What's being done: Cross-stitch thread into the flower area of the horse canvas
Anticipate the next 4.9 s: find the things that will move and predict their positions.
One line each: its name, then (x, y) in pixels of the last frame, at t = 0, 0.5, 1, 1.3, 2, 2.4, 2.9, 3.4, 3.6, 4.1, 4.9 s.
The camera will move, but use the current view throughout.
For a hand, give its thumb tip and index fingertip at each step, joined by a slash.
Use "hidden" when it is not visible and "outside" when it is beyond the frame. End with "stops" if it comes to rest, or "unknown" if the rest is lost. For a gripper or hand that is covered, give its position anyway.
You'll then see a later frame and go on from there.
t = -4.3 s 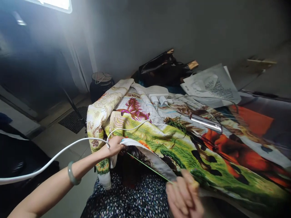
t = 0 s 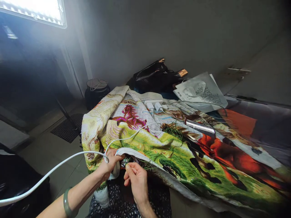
needle with green thread: (126, 164) (126, 164) (126, 165) (125, 164) (126, 164) (125, 164) (126, 163) (131, 161) (131, 161) (130, 162) (128, 162)
right hand: (126, 162)/(125, 168) (127, 162)/(125, 168) (127, 162)/(125, 168) (127, 162)/(125, 167) (126, 165)/(125, 166) (127, 164)/(125, 166) (126, 161)/(128, 165) (134, 162)/(129, 163) (132, 161)/(128, 165) (136, 164)/(132, 160) (129, 163)/(127, 167)

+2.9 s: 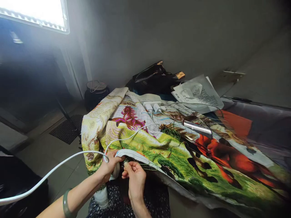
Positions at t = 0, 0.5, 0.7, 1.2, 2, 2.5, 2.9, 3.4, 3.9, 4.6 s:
needle with green thread: (125, 163) (130, 161) (130, 161) (129, 162) (127, 162) (200, 162) (209, 142) (210, 135) hidden hidden
left hand: (125, 157)/(123, 159) (125, 158)/(123, 160) (126, 158)/(124, 160) (126, 158)/(123, 160) (126, 157)/(123, 159) (128, 155)/(127, 154) (123, 156)/(123, 155) (126, 164)/(128, 161) (129, 166)/(129, 164) (126, 153)/(123, 158)
right hand: (126, 162)/(127, 165) (133, 162)/(128, 163) (131, 161)/(128, 165) (135, 164)/(132, 160) (128, 164)/(126, 167) (226, 155)/(225, 159) (226, 128)/(227, 137) (229, 133)/(226, 139) (163, 152)/(161, 154) (208, 153)/(203, 155)

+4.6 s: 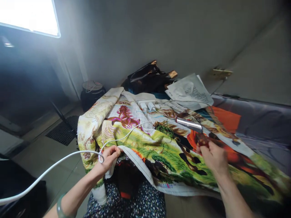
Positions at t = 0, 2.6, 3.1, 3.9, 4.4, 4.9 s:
horse-print cross-stitch canvas: (151, 142) (150, 143) (151, 138) (157, 130) (156, 128) (155, 128)
left hand: (121, 150)/(119, 155) (95, 183)/(96, 174) (98, 164)/(96, 159) (105, 158)/(102, 155) (106, 149)/(104, 147) (94, 136)/(91, 140)
right hand: (197, 146)/(193, 148) (165, 175)/(165, 176) (145, 135)/(143, 136) (160, 109)/(161, 110) (165, 120)/(164, 121) (161, 142)/(159, 142)

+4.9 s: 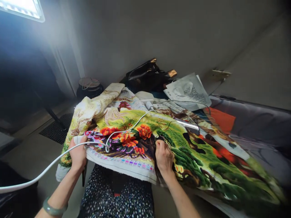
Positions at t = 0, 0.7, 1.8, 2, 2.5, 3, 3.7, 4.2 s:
horse-print cross-stitch canvas: (152, 128) (155, 134) stops
left hand: (87, 136)/(84, 140) (112, 163)/(110, 159) (112, 207)/(110, 211) (116, 186)/(120, 187) (120, 175)/(121, 176) (123, 174)/(123, 177) (129, 157)/(126, 155) (130, 157)/(126, 155)
right hand: (157, 143)/(155, 143) (177, 141)/(175, 143) (149, 162)/(146, 164) (149, 162)/(146, 164) (149, 162)/(147, 164) (156, 185)/(154, 191) (131, 167)/(128, 166) (130, 167)/(127, 166)

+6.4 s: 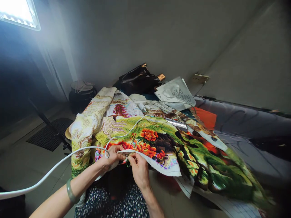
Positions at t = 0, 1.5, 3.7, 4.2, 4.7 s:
needle with green thread: (129, 156) (138, 166) hidden (126, 162) (126, 161)
left hand: (128, 158)/(125, 154) (131, 157)/(128, 152) (129, 153)/(124, 152) stops
right hand: (132, 155)/(130, 158) (148, 163)/(144, 167) unknown

